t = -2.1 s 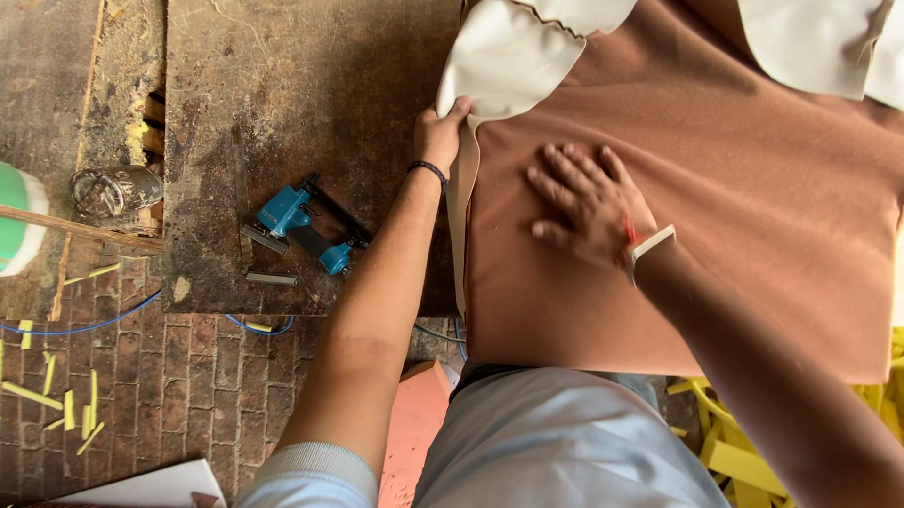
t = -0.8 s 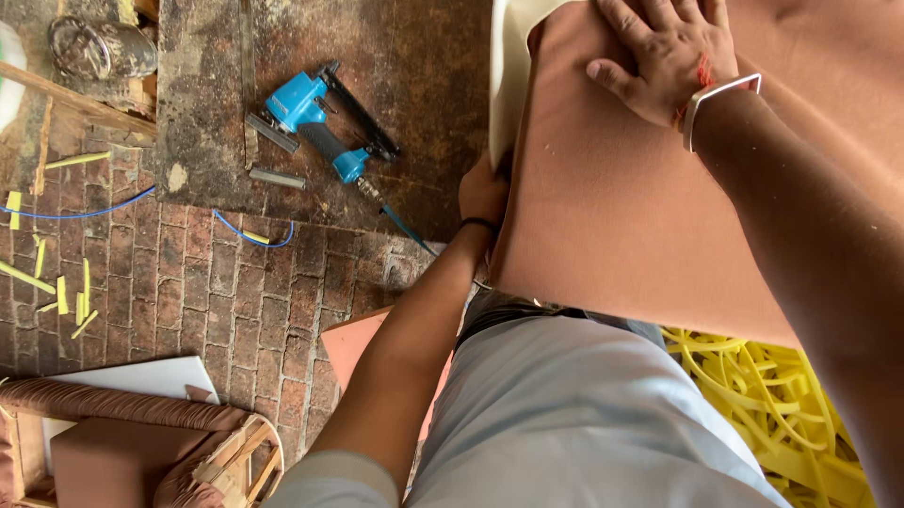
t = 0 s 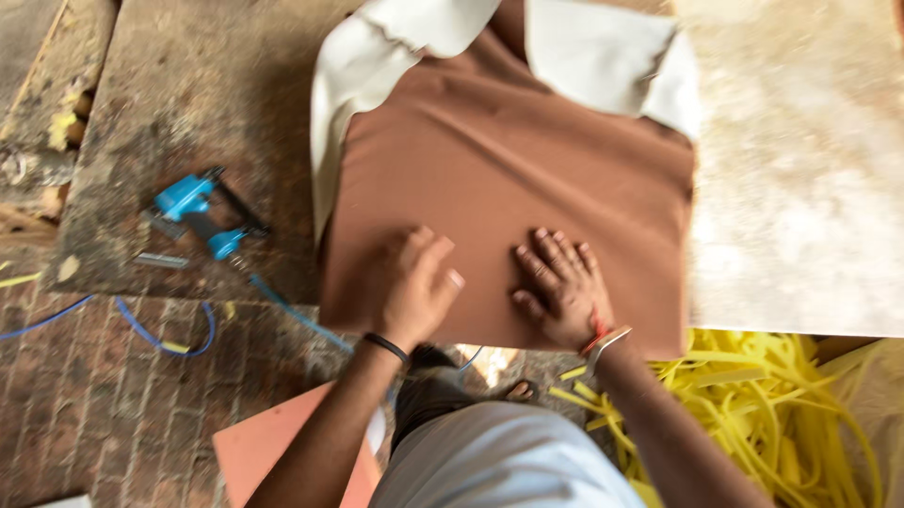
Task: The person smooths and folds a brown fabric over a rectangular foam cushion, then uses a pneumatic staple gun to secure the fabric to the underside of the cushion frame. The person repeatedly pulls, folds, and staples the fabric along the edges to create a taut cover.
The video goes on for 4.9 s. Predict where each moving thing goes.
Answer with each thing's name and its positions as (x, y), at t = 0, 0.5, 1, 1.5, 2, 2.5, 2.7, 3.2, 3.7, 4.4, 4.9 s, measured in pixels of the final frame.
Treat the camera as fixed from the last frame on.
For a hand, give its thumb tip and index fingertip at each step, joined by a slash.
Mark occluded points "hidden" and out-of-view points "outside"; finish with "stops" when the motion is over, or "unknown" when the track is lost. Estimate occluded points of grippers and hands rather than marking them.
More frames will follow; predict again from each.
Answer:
foam seat cushion with brown fabric cover: (508, 183) (515, 195) (510, 192) (521, 163) (525, 150) (532, 158) (533, 180) (532, 185) (527, 172) (513, 161) (537, 158)
left hand: (454, 278)/(445, 245) (606, 262)/(602, 205) (639, 218)/(631, 163) (644, 177)/(631, 126) (639, 165)/(620, 119) (597, 165)/(613, 120) (611, 176)/(609, 141) (617, 342)/(605, 283) (551, 274)/(524, 225) (519, 270)/(438, 301) (423, 249)/(411, 262)
right hand: (520, 292)/(523, 246) (651, 233)/(652, 210) (648, 58)/(692, 44) (655, 5)/(666, 9) outside (624, 216)/(634, 154) (620, 214)/(623, 154) (618, 220)/(625, 176) (569, 227)/(574, 172) (532, 2)/outside (616, 3)/(627, 23)

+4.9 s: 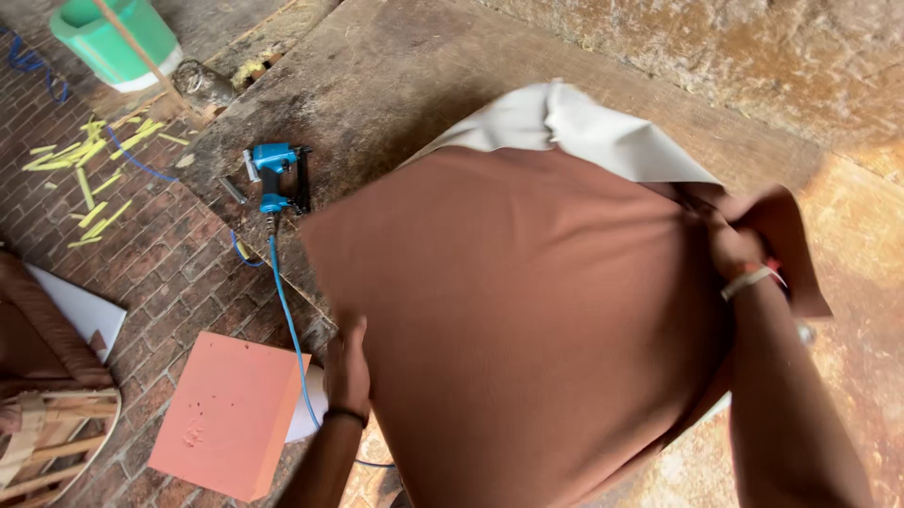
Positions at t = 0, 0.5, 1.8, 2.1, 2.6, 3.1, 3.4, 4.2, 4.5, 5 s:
foam seat cushion with brown fabric cover: (530, 303) (530, 351) (446, 303) (449, 312) (459, 333) (454, 333) (451, 316) (470, 290) (471, 287) (478, 284)
left hand: (358, 320)/(361, 322) (522, 224)/(508, 175) (551, 499)/(540, 456) outside/(533, 495) outside/(509, 493) (493, 506)/(504, 504) outside/(494, 501) (537, 380)/(530, 322) (565, 418)/(571, 360) (388, 380)/(380, 330)
right hand: (708, 205)/(723, 228) outside (546, 476)/(560, 459) (545, 503)/(553, 465) (575, 487)/(565, 476) (578, 481)/(554, 449) (572, 456)/(564, 448) (562, 459)/(562, 449) (609, 380)/(607, 385) (626, 331)/(649, 316)

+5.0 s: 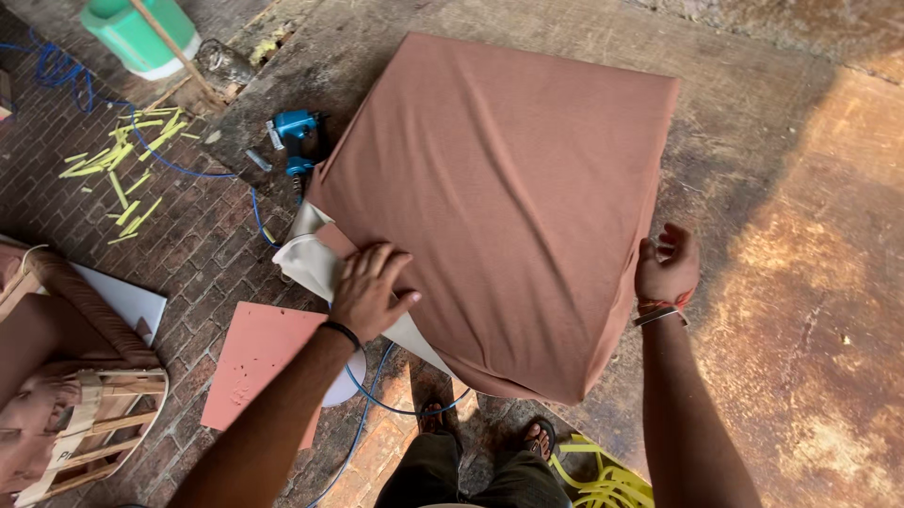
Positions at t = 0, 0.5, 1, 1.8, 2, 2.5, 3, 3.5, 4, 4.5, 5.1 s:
foam seat cushion with brown fabric cover: (494, 205) (476, 211) (451, 218) (450, 244) (451, 243) (469, 246) (455, 227) (467, 225) stops
left hand: (418, 294)/(407, 253) (293, 280)/(317, 269) (282, 300)/(293, 303) (338, 305)/(351, 305) (339, 308)/(350, 308) (352, 296)/(358, 298) (295, 241)/(297, 231) (513, 385)/(529, 335) (570, 429)/(602, 380) (432, 278)/(416, 227) (589, 209)/(598, 158)
right hand: (640, 241)/(662, 224) (525, 222)/(556, 185) (523, 215)/(566, 187) (283, 291)/(300, 244) (294, 291)/(306, 248) (342, 289)/(375, 250) (536, 394)/(587, 392) (588, 421)/(581, 402) (598, 375)/(595, 385) (592, 375)/(594, 388) (603, 348)/(600, 343)

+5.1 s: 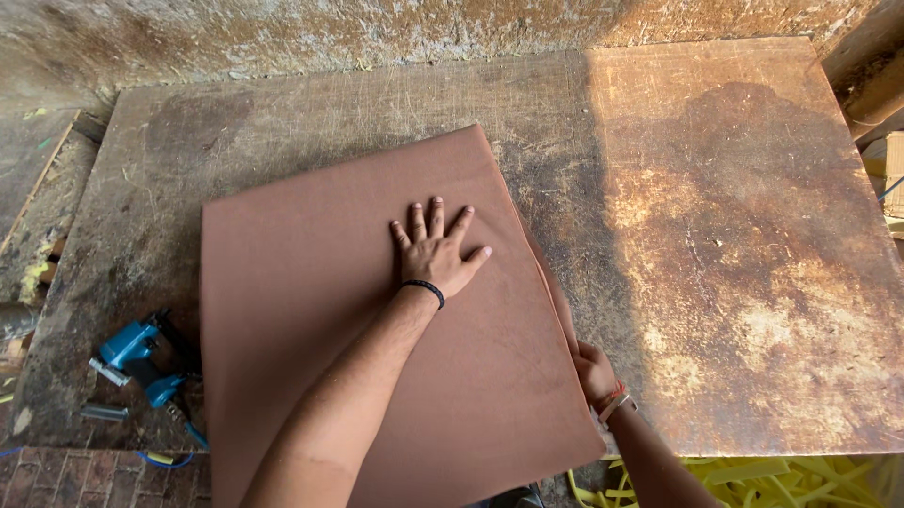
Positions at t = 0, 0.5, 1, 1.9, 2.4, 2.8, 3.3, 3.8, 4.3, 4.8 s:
foam seat cushion with brown fabric cover: (388, 325) (387, 316) (393, 314) (382, 286) (376, 311) (385, 323) (377, 312) (379, 329) (377, 326) (365, 330)
left hand: (486, 252)/(465, 206) (499, 197)/(483, 156) (416, 262)/(391, 227) (235, 301)/(257, 303) (249, 389)/(263, 381) (287, 325)/(255, 292) (486, 321)/(466, 274) (503, 416)/(483, 370) outside/(445, 457) (475, 500)/(442, 453)
right hand: (562, 349)/(555, 345) (515, 228)/(522, 238) (505, 231)/(519, 220) (193, 241)/(197, 202) (219, 334)/(211, 302) (420, 301)/(453, 254) (500, 290)/(539, 255) (519, 412)/(519, 361) (557, 425)/(558, 390) (516, 428)/(506, 388)

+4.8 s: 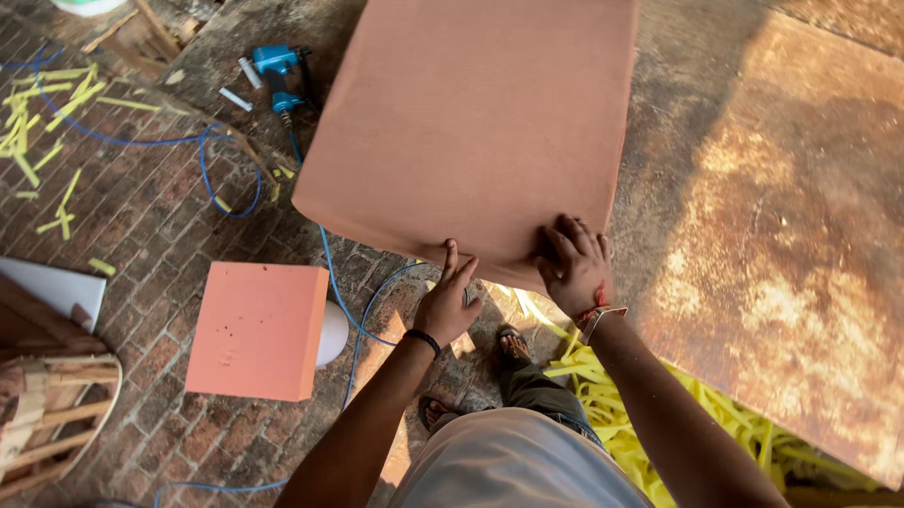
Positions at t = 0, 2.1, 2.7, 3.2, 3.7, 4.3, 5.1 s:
foam seat cushion with brown fabric cover: (473, 120) (463, 134) (472, 129) (481, 120) (479, 111) (490, 118) (493, 154)
left hand: (479, 301)/(471, 258) (89, 491)/(110, 380) (357, 222)/(365, 229) (426, 186)/(410, 144) (398, 159)/(379, 129) (387, 146)/(367, 107) (335, 222)/(347, 225)
right hand: (543, 261)/(554, 225) (437, 251)/(422, 193) (435, 263)/(433, 201) (420, 193)/(417, 153) (392, 143)/(385, 115) (387, 131)/(391, 94) (611, 221)/(605, 231)

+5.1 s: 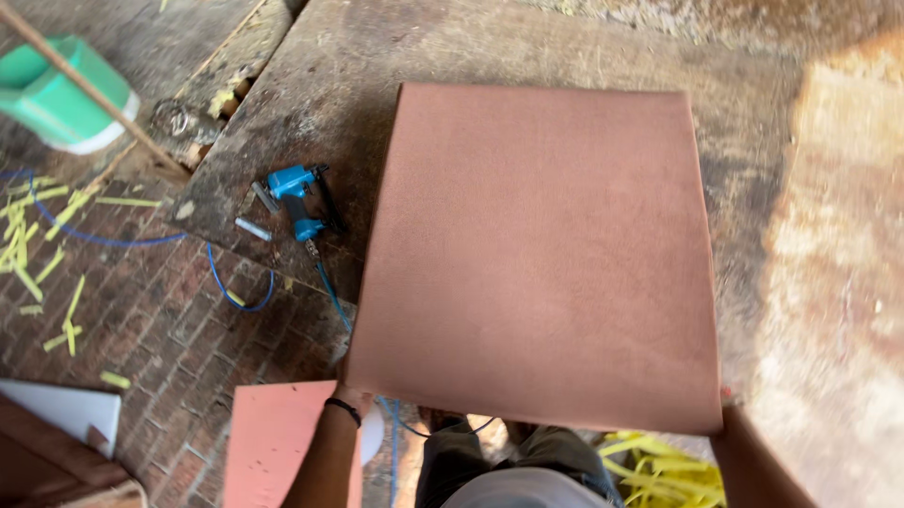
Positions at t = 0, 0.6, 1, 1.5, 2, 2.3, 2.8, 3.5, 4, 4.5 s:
foam seat cushion with brown fabric cover: (537, 254) (608, 164) (478, 165) (80, 342) outside outside outside (129, 472) outside outside
left hand: (370, 343)/(381, 339) (379, 365)/(409, 345) (371, 388)/(392, 347) (305, 489)/(331, 448) outside outside outside outside outside outside
right hand: (691, 329)/(677, 328) (854, 90)/(791, 75) (496, 51)/(453, 29) outside outside outside outside outside/(140, 503) (114, 455)/(134, 451) (94, 429)/(67, 423)

